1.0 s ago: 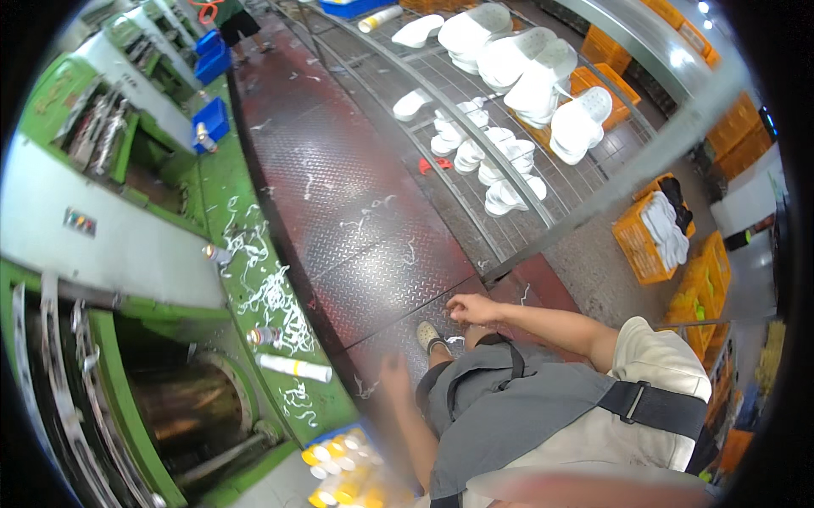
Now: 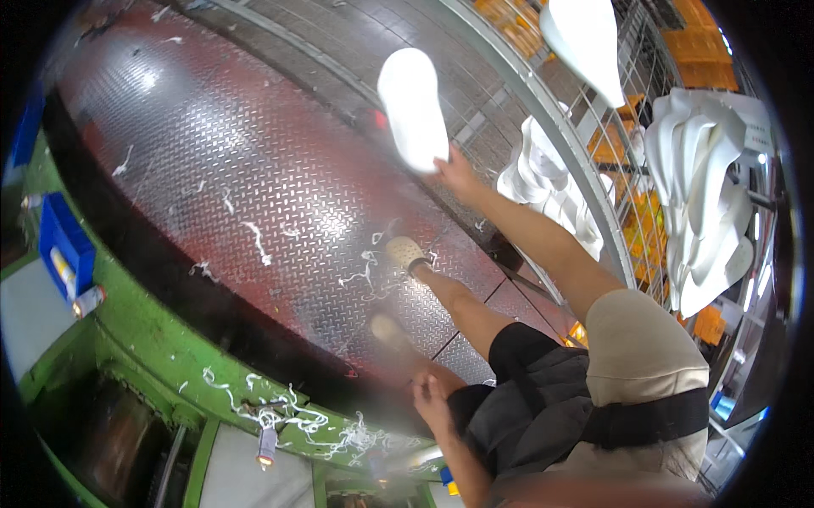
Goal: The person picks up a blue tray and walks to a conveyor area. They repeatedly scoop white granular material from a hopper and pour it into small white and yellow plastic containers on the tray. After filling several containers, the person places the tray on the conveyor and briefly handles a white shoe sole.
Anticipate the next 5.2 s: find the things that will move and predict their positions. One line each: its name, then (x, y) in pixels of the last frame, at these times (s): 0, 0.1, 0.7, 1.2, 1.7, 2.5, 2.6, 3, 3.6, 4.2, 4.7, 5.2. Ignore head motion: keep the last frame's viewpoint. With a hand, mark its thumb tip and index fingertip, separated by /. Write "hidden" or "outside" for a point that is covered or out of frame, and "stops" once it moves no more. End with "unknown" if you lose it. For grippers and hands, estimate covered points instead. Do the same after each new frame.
white shoe sole: (413, 110) (370, 172) hidden hidden hidden hidden hidden hidden hidden hidden hidden hidden
left hand: (431, 378)/(428, 375) (405, 369)/(396, 361) outside unknown
right hand: (433, 161)/(436, 142) (437, 213)/(433, 185) outside unknown

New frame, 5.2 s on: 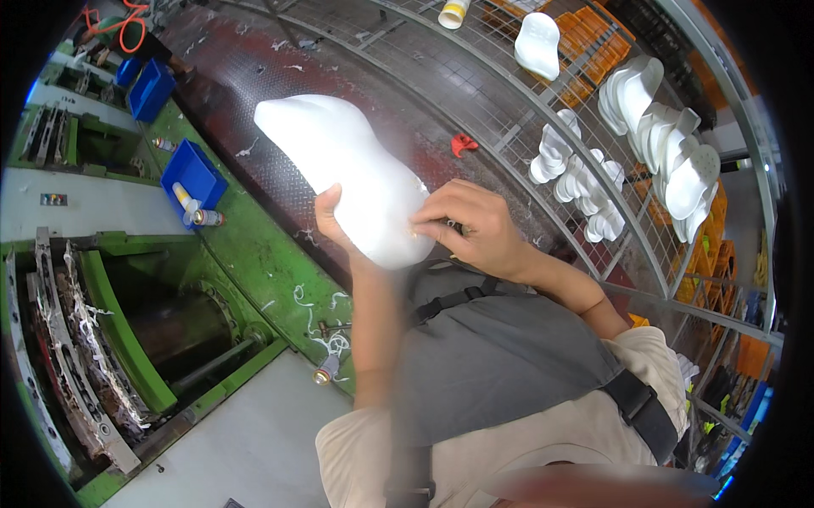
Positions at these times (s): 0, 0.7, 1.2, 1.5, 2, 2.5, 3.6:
white shoe sole: (348, 178) (380, 149) (519, 127) (549, 135) (629, 200) (653, 266) (666, 403)
left hand: (328, 192)/(357, 146) (356, 172)/(386, 134) (507, 148)/(470, 106) (519, 155)/(517, 146) (573, 222)/(593, 187) (580, 267)/(613, 245) (669, 402)/(662, 396)
right hand: (421, 233)/(420, 217) (476, 211)/(472, 216) (542, 135)/(529, 124) (574, 143)/(553, 137) (637, 195)/(624, 162) (657, 270)/(661, 230) (651, 413)/(644, 418)

